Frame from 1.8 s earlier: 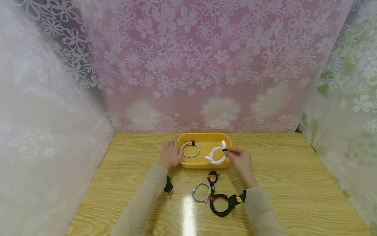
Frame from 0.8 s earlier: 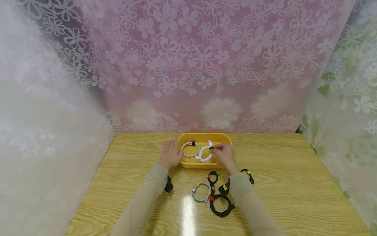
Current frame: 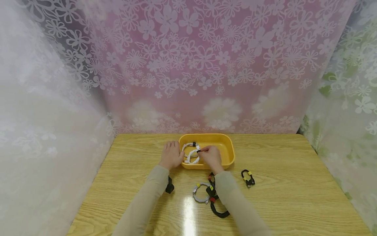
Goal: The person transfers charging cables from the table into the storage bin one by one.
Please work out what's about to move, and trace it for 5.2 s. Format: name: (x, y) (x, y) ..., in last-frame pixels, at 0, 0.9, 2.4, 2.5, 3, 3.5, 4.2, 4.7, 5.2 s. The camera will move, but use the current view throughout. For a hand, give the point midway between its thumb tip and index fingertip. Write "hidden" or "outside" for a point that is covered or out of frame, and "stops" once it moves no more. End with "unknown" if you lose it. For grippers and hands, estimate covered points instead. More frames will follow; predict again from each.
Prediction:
right hand: (203, 152) (202, 158) (205, 159) (206, 158) (207, 154) (208, 155) (208, 169) (208, 177) (207, 182)

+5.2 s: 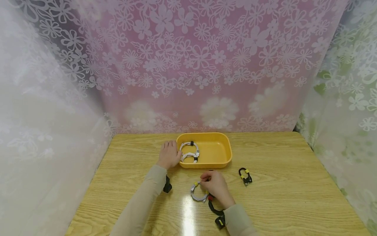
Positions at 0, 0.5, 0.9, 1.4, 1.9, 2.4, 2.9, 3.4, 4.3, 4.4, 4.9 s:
gray coiled cable with yellow ties: (200, 191) (199, 192) (199, 192) (197, 191) (196, 190) (195, 189) (195, 186) (196, 182) (200, 168) (200, 166) (204, 157)
right hand: (205, 181) (205, 182) (204, 183) (204, 183) (203, 182) (204, 181) (204, 179) (205, 175) (208, 160) (209, 159) (213, 151)

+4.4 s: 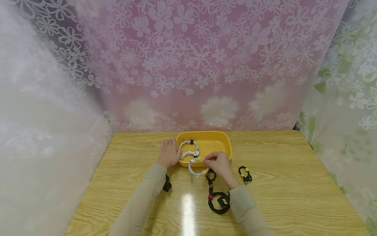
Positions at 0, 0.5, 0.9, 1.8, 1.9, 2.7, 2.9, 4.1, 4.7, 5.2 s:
gray coiled cable with yellow ties: (199, 167) (203, 159) (205, 155) (205, 156) (205, 156) stops
right hand: (208, 160) (212, 152) (215, 150) (215, 151) (216, 151) (216, 156) (215, 157) (216, 157) (215, 150) (215, 150)

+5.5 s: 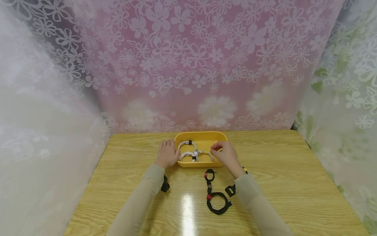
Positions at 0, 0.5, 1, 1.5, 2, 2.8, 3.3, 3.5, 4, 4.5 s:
right hand: (215, 150) (217, 161) (220, 178) (222, 192) (223, 194) (224, 193) (224, 193) (224, 193) (226, 193) (227, 189)

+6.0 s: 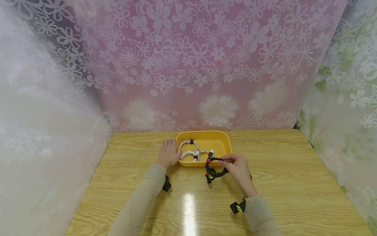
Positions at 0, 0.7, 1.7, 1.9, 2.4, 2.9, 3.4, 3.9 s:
large black coiled cable with red tie: (216, 167) (212, 155) (208, 145) (207, 144) (207, 145) stops
right hand: (224, 160) (218, 148) (215, 140) (214, 139) (214, 140) (213, 145) (214, 148) (216, 147)

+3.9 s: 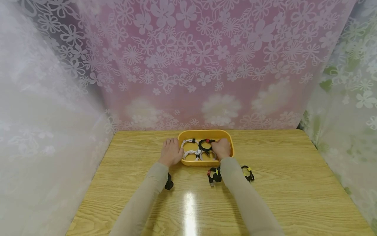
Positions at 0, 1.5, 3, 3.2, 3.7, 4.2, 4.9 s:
right hand: (218, 146) (215, 143) (219, 139) (220, 141) (225, 147) (228, 159) (223, 168)

